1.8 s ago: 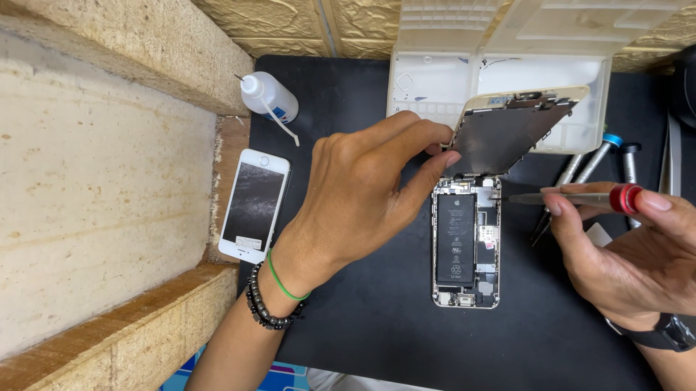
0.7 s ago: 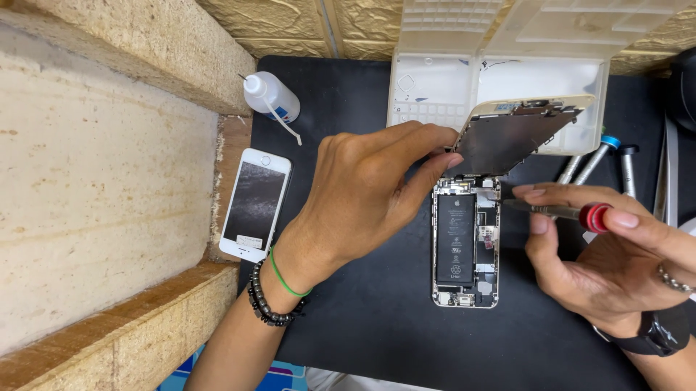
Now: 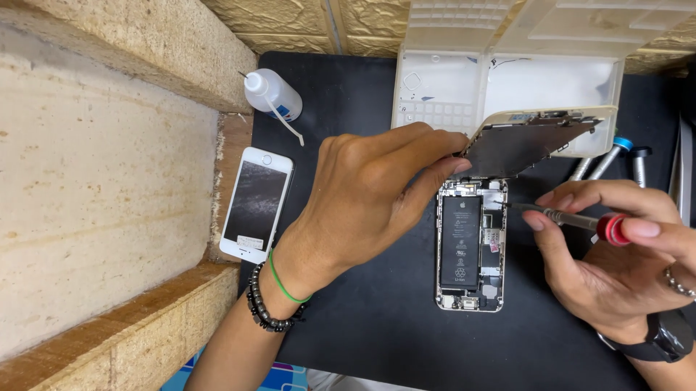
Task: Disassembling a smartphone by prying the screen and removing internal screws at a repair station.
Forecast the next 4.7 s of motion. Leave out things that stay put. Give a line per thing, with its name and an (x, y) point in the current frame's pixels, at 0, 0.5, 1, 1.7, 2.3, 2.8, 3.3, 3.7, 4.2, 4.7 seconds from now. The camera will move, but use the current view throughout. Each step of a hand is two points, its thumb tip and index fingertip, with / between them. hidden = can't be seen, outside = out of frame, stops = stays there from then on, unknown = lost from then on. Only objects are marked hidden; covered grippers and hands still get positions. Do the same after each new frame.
silver precision screwdriver with red cap: (573, 220) (577, 213) (577, 202) (618, 186) (629, 154) (631, 156) (657, 159) (665, 173) (605, 198) (603, 197)
smartphone screen panel: (522, 143) (527, 145) (522, 143) (516, 138) (512, 142) (512, 142) (512, 142) (512, 142) (509, 132) (519, 147)
left hand: (463, 158)/(459, 146) (464, 157)/(458, 150) (464, 157)/(458, 149) (467, 161)/(460, 132) (503, 256)/(514, 217) (532, 255)/(519, 177) (535, 251)/(521, 182) (494, 220)/(493, 205) (470, 149)/(461, 103) (473, 156)/(475, 145)
right hand: (537, 198)/(647, 226) (549, 216)/(636, 216) (540, 206)/(626, 200) (574, 176)/(612, 185) (587, 147)/outside (586, 155)/outside (614, 148)/(690, 163) (603, 158)/outside (560, 186)/(684, 188) (554, 180)/(693, 187)

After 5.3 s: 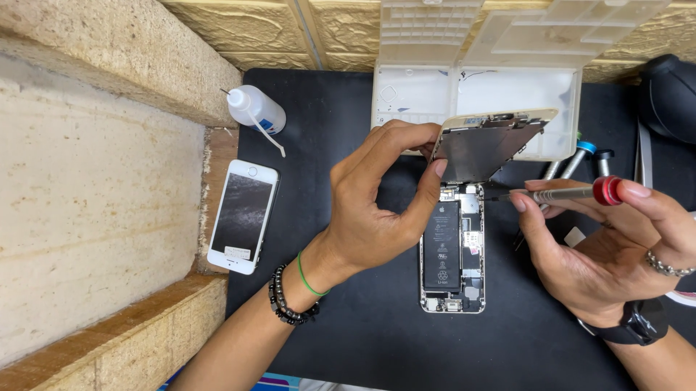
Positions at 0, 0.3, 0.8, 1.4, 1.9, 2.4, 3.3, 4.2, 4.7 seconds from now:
silver precision screwdriver with red cap: (557, 194) (554, 194) (542, 198) (543, 201) (550, 193) (550, 189) (559, 180) (558, 182) (552, 189)
left hand: (438, 156)/(439, 143) (437, 156)/(438, 140) (438, 157)/(439, 143) (439, 158)/(440, 145) (438, 164)/(442, 146) (442, 160)/(441, 147) (439, 161)/(438, 141) (438, 160)/(437, 139) (417, 158)/(438, 133)
right hand: (516, 186)/(632, 186) (511, 189)/(622, 184) (505, 194)/(604, 197) (500, 197)/(595, 195) (519, 197)/(607, 191) (516, 191)/(603, 176) (532, 180)/(625, 167) (532, 182)/(620, 166) (520, 193)/(606, 184)

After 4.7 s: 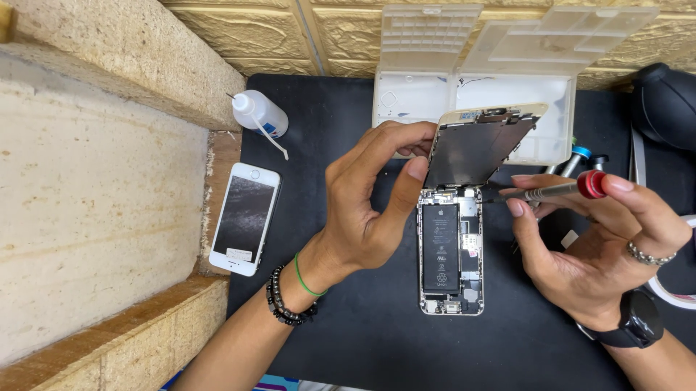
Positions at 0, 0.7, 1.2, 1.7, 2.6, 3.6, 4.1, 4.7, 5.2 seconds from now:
silver precision screwdriver with red cap: (547, 192) (567, 182) (584, 159) (582, 160) (588, 161) (611, 165) (550, 203) (533, 208) (530, 210)
left hand: (417, 162)/(436, 138) (380, 169)/(373, 137) (478, 241)/(485, 205) (470, 242)/(483, 196) (528, 278)/(491, 176) (531, 293)/(489, 193) (437, 159)/(420, 110) (436, 154)/(433, 133) (438, 155)/(435, 134)
right hand: (517, 196)/(598, 188) (537, 177)/(645, 165) (551, 164)/(658, 137) (550, 162)/(653, 139) (547, 165)/(651, 147) (567, 160)/outside (519, 195)/(598, 191) (497, 203)/(584, 199) (496, 209)/(574, 204)

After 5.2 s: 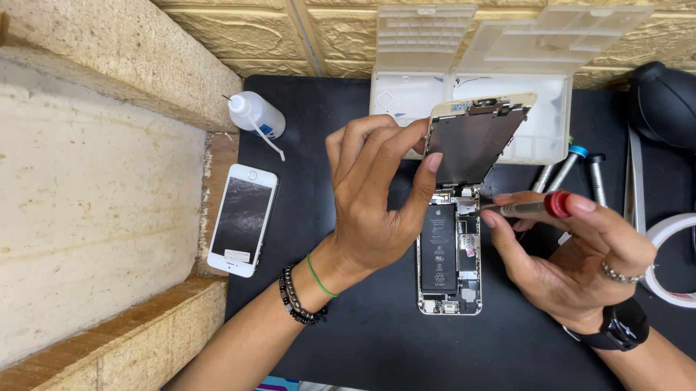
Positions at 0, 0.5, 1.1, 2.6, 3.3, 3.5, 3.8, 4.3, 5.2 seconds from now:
silver precision screwdriver with red cap: (525, 207) (505, 226) (514, 219) (583, 159) (586, 155) stops
left hand: (432, 153)/(429, 133) (430, 150)/(430, 134) (428, 150)/(432, 134) (428, 182)/(385, 139) (505, 262)/(480, 203) (517, 272)/(471, 210) (517, 277)/(467, 206) (519, 279)/(475, 199) (522, 288)/(467, 206)
right hand: (491, 207)/(568, 202) (482, 231)/(537, 229) (480, 220)/(563, 222) (553, 162)/(670, 130) (546, 160)/(654, 135) (545, 161)/(653, 135) (545, 163)/(654, 136) (548, 160)/(656, 134) (549, 158)/(660, 134)

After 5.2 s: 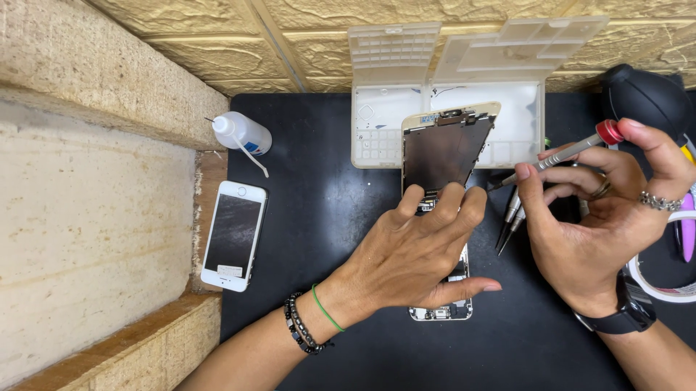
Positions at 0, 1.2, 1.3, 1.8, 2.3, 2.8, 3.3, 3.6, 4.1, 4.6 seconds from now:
silver precision screwdriver with red cap: (559, 157) (523, 214) (521, 213) (514, 212) (501, 226) (506, 217) (505, 223) (507, 220) (518, 211) (510, 223)
left hand: (502, 291)/(448, 213) (394, 176)/(372, 130) (393, 179)/(377, 129) (397, 183)/(386, 134) (396, 182)/(387, 134) (395, 181)/(386, 136) (396, 181)/(386, 136) (394, 181)/(385, 136) stops
right hand: (524, 162)/(622, 137) (492, 205)/(568, 201) (492, 202)/(574, 202) (487, 205)/(565, 204) (468, 221)/(546, 229) (486, 217)/(552, 213) (466, 235)/(552, 229) (479, 227)/(557, 223) (488, 210)/(568, 211) (471, 233)/(559, 229)

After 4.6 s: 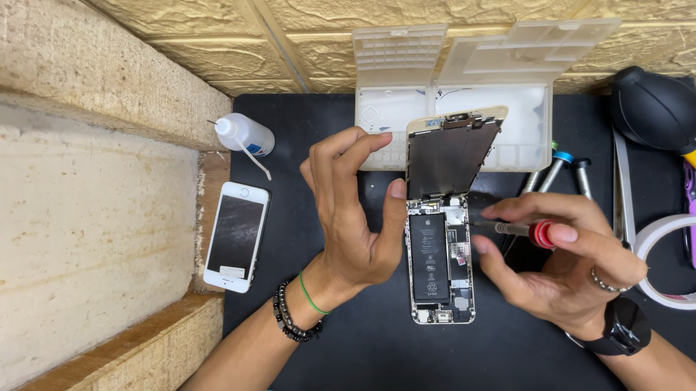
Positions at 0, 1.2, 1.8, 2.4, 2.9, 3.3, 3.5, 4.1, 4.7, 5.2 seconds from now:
silver precision screwdriver with red cap: (515, 229) (525, 218) (536, 204) (568, 169) (576, 164) (578, 163) (582, 164) (602, 160) (589, 180) (538, 191)
left hand: (394, 184)/(385, 141) (395, 181)/(383, 141) (391, 185)/(381, 142) (469, 255)/(480, 228) (501, 266)/(495, 199) (506, 268)/(495, 197) (506, 268)/(493, 198) (504, 267)/(489, 200) (427, 202)/(433, 191) (418, 186)/(413, 160)
right hand: (476, 237)/(566, 236) (498, 224)/(575, 217) (500, 209)/(594, 189) (534, 173)/(643, 140) (540, 172)/(641, 137) (538, 173)/(644, 138) (542, 171)/(649, 136) (565, 161)/(690, 139) (548, 178)/(685, 168) (486, 196)/(598, 187)

